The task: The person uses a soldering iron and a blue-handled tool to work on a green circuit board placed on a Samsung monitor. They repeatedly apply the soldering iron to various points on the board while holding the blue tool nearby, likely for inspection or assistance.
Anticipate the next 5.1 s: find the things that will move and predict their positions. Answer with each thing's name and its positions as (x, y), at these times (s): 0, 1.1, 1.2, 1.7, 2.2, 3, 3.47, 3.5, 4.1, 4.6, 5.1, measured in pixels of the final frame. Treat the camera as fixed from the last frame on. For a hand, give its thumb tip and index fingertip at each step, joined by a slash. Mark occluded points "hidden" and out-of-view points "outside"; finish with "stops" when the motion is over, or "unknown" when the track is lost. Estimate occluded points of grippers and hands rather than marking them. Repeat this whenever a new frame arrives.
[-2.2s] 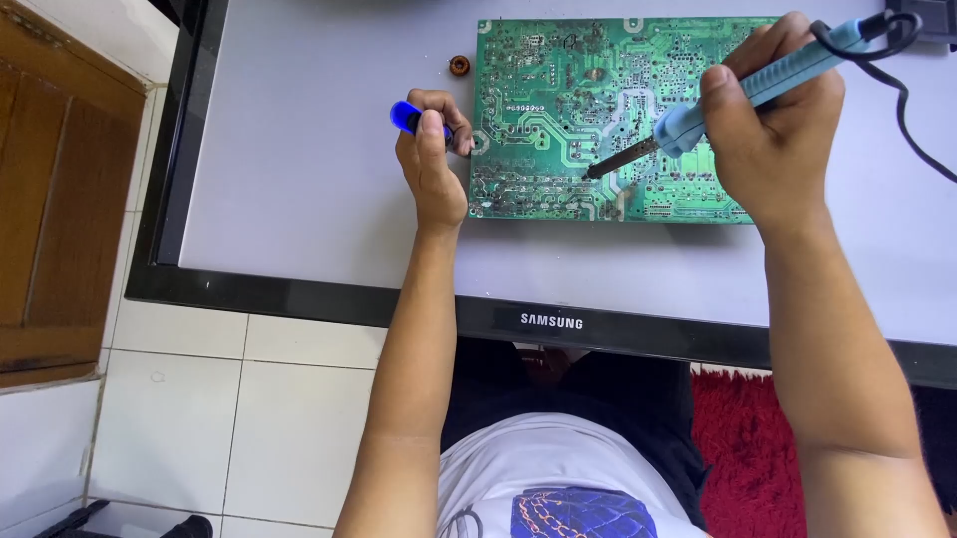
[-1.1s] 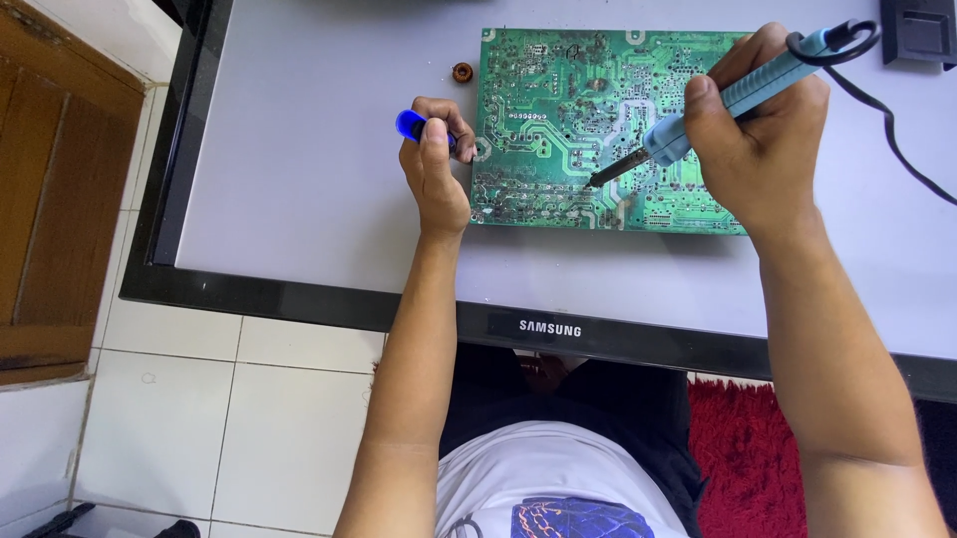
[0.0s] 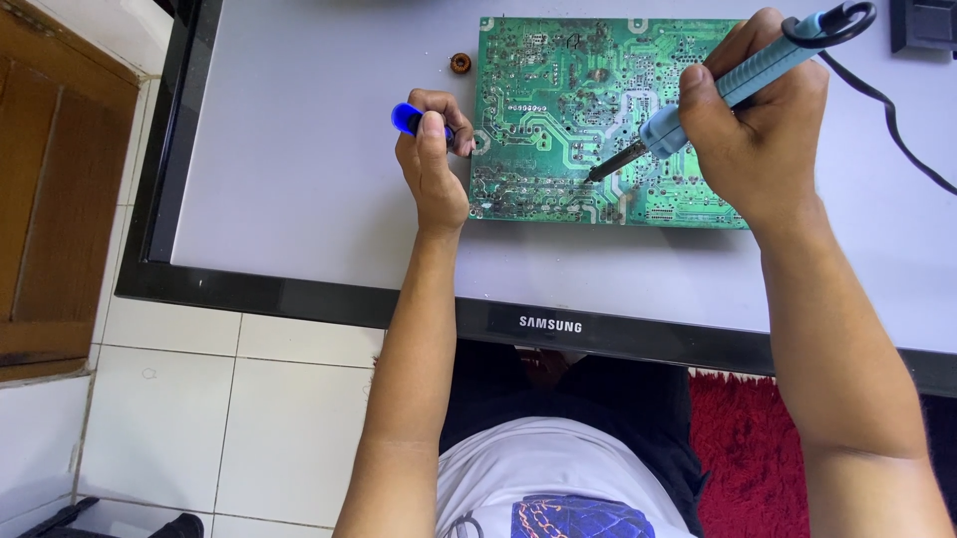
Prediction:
light blue soldering iron: (704, 105) (667, 149) (666, 145) (652, 151) (676, 136) (719, 120) (727, 123) (726, 123) (767, 122) (816, 109) (767, 115)
blue and silver desoldering pump: (429, 127) (433, 124) (433, 122) (435, 121) (412, 112) (510, 109) (549, 106) (549, 106) (564, 110) (593, 110) (462, 106)
left hand: (431, 117)/(459, 130) (435, 111)/(460, 125) (434, 110)/(459, 123) (436, 108)/(461, 122) (391, 84)/(422, 102) (515, 80)/(542, 80) (560, 78)/(584, 80) (562, 78)/(586, 78) (577, 82)/(601, 85) (647, 120)/(634, 92) (487, 78)/(476, 62)
right hand: (692, 67)/(717, 91) (627, 142)/(662, 145) (629, 132)/(666, 140) (618, 135)/(655, 146) (647, 109)/(681, 132) (696, 91)/(726, 116) (701, 97)/(734, 116) (701, 98)/(735, 116) (746, 93)/(776, 114) (810, 66)/(841, 92) (755, 76)/(775, 108)

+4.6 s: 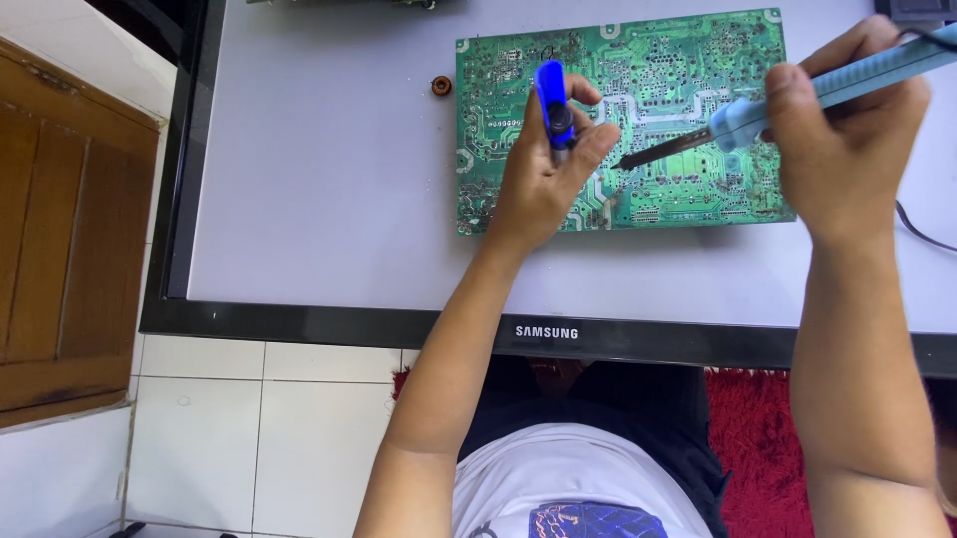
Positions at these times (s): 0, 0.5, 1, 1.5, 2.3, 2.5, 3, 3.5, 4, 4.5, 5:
light blue soldering iron: (787, 103) (736, 114) (689, 119) (685, 115) (604, 136) (595, 166) (599, 144) (611, 134) (650, 146) (696, 138) (740, 126)
blue and silver desoldering pump: (559, 127) (434, 135) (395, 160) (402, 156) (407, 153) (406, 151) (409, 144) (407, 136) (357, 144) (489, 140) (512, 135)
left hand: (611, 133)/(598, 105) (454, 106)/(444, 92) (386, 141)/(418, 146) (375, 145)/(432, 165) (382, 137)/(433, 167) (384, 136)/(434, 166) (392, 123)/(437, 149) (408, 120)/(436, 116) (342, 126)/(364, 126) (488, 117)/(512, 125) (526, 118)/(544, 124)
right hand: (776, 62)/(809, 84) (720, 77)/(743, 106) (673, 86)/(699, 112) (659, 87)/(686, 105) (570, 114)/(604, 158) (553, 157)/(587, 174) (562, 126)/(596, 155) (578, 108)/(612, 161) (619, 116)/(644, 156) (685, 100)/(706, 138) (729, 88)/(748, 123)

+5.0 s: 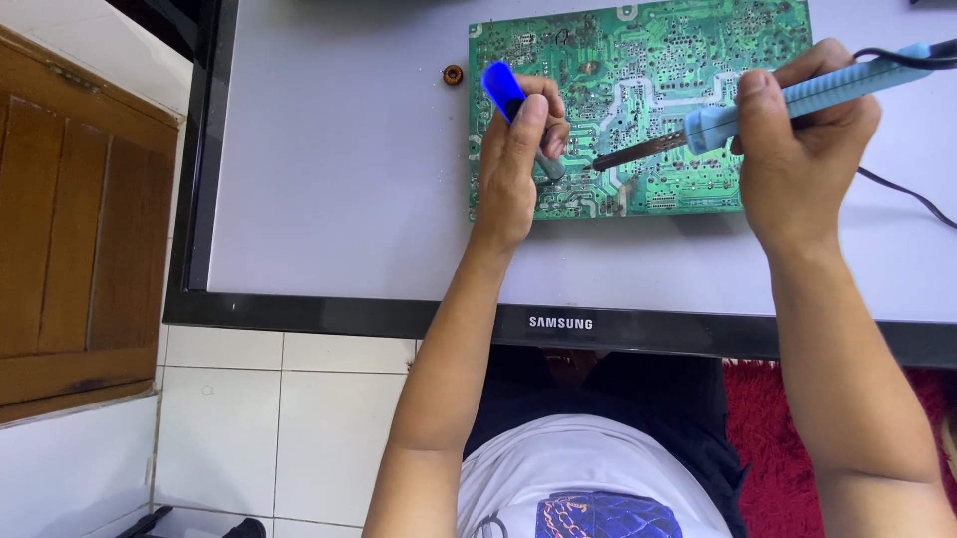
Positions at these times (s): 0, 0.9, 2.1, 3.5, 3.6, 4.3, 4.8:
light blue soldering iron: (764, 111) (717, 118) (697, 120) (636, 153) (627, 170) (670, 113) (712, 98)
blue and silver desoldering pump: (526, 124) (415, 150) stops
left hand: (540, 106)/(559, 112) (423, 122)/(431, 125) (443, 118)/(465, 120) (442, 117)/(470, 124) stops
right hand: (753, 71)/(773, 107) (695, 87)/(717, 119) (674, 90)/(694, 121) (592, 141)/(623, 159) (578, 158)/(615, 177) (643, 81)/(665, 124) (714, 54)/(714, 94)

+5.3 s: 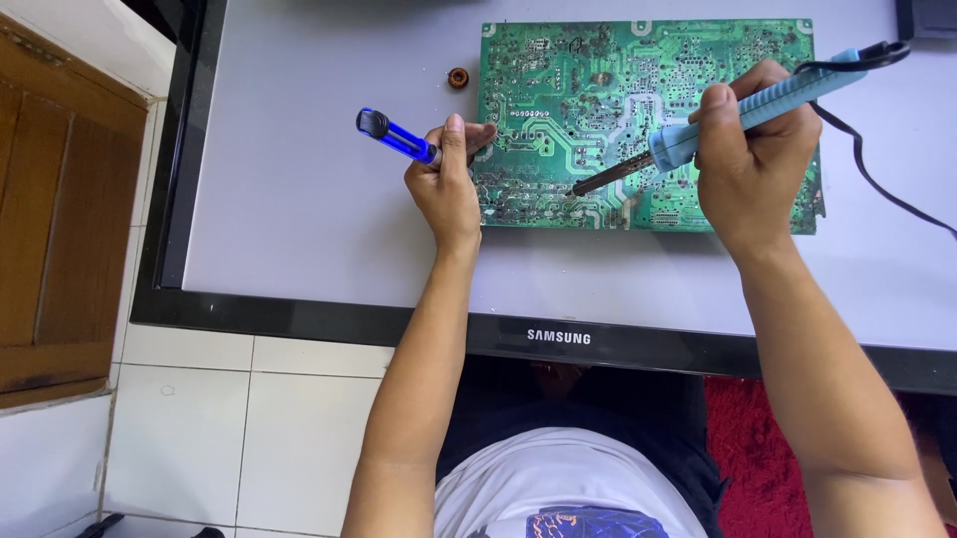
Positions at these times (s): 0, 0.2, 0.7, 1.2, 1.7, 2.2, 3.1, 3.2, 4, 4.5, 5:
light blue soldering iron: (724, 124) (718, 125) (677, 159) (673, 156) (650, 187) (700, 142) (682, 149) (685, 140) (734, 132) (736, 140) (727, 139)
blue and silver desoldering pump: (428, 152) (427, 152) (428, 155) (429, 159) (429, 158) (407, 150) (425, 153) (429, 151) (427, 159) (426, 143) (415, 156)
left hand: (456, 121)/(483, 131) (456, 121)/(483, 130) (456, 123)/(485, 131) (455, 124)/(483, 134) (455, 125)/(483, 133) (444, 123)/(422, 118) (387, 122)/(431, 130) (390, 114)/(450, 145) (419, 139)/(458, 157) (428, 129)/(451, 134) (411, 141)/(438, 158)
right hand: (719, 82)/(722, 131) (709, 87)/(712, 131) (636, 153)/(669, 162) (639, 132)/(673, 165) (610, 166)/(638, 196) (677, 115)/(692, 153) (645, 162)/(683, 139) (640, 148)/(679, 126) (723, 122)/(728, 115) (735, 130)/(740, 123) (706, 130)/(735, 128)

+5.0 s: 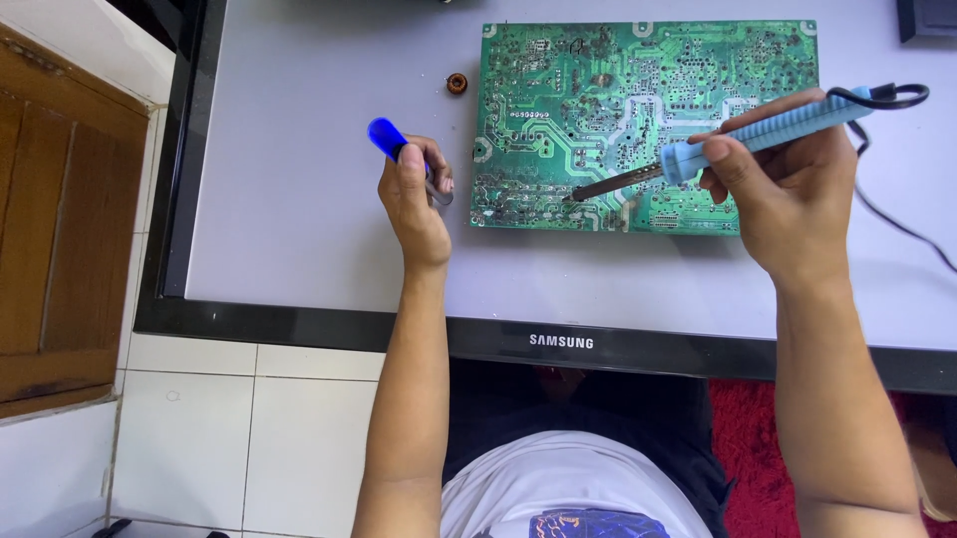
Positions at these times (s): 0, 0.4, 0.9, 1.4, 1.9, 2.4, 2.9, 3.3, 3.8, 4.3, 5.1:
light blue soldering iron: (727, 143) (694, 129) (722, 139) (733, 158) (748, 161) (768, 147) (718, 147) (706, 137) (626, 134) (635, 160) (718, 127)
blue and silver desoldering pump: (416, 164) (385, 168) (472, 144) (513, 146) (529, 146) (485, 134) (421, 150) (430, 134) (428, 139) stops
left hand: (411, 151)/(439, 166) (375, 158)/(408, 163) (456, 124)/(494, 144) (502, 127)/(530, 143) (532, 134)/(557, 147) (517, 127)/(518, 114) (392, 137)/(440, 159) (419, 114)/(456, 142) (420, 123)/(447, 141) (418, 123)/(447, 142) (423, 131)/(449, 151)
right hand: (706, 135)/(734, 133) (666, 110)/(704, 110) (727, 107)/(745, 116) (736, 130)/(752, 147) (754, 129)/(775, 146) (776, 113)/(794, 126) (720, 121)/(733, 127) (687, 121)/(709, 113) (593, 137)/(605, 132) (604, 174)/(621, 143) (724, 102)/(729, 106)

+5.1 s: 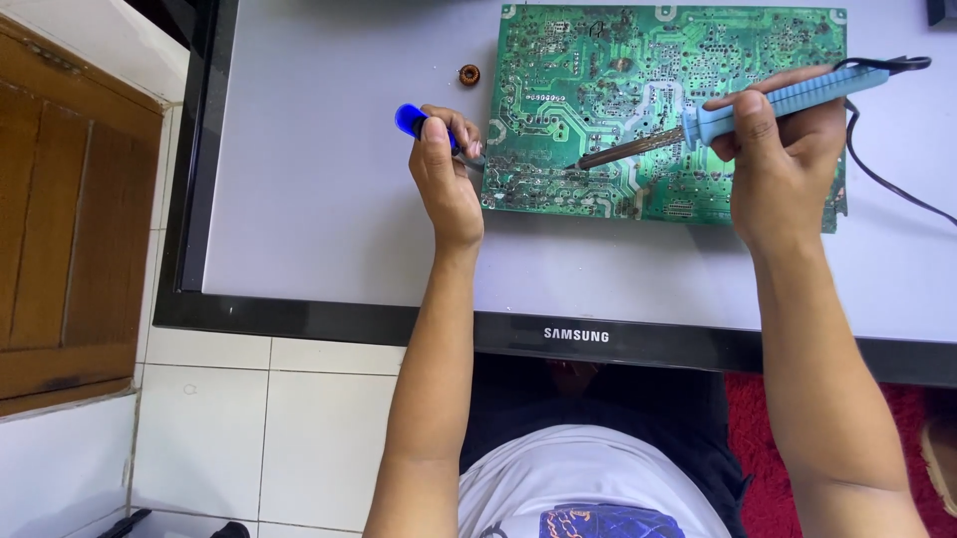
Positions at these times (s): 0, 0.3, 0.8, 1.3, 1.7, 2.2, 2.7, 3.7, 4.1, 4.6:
light blue soldering iron: (740, 115) (732, 119) (731, 120) (735, 115) (691, 105) (681, 106) (670, 109) (693, 100) (672, 103) (646, 140)
blue and silver desoldering pump: (443, 138) (441, 139) (439, 139) (416, 122) (461, 139) stops
left hand: (435, 125)/(462, 144) (433, 128)/(462, 145) (429, 127)/(459, 143) (442, 79)/(433, 93) (496, 130)/(491, 125) (496, 128)/(490, 138) stops
right hand: (748, 89)/(753, 93) (745, 95)/(748, 100) (742, 95)/(747, 99) (732, 92)/(750, 88) (667, 95)/(690, 87) (653, 92)/(685, 83) (641, 94)/(675, 87) (675, 73)/(711, 74) (653, 83)/(694, 94) (619, 119)/(643, 130)

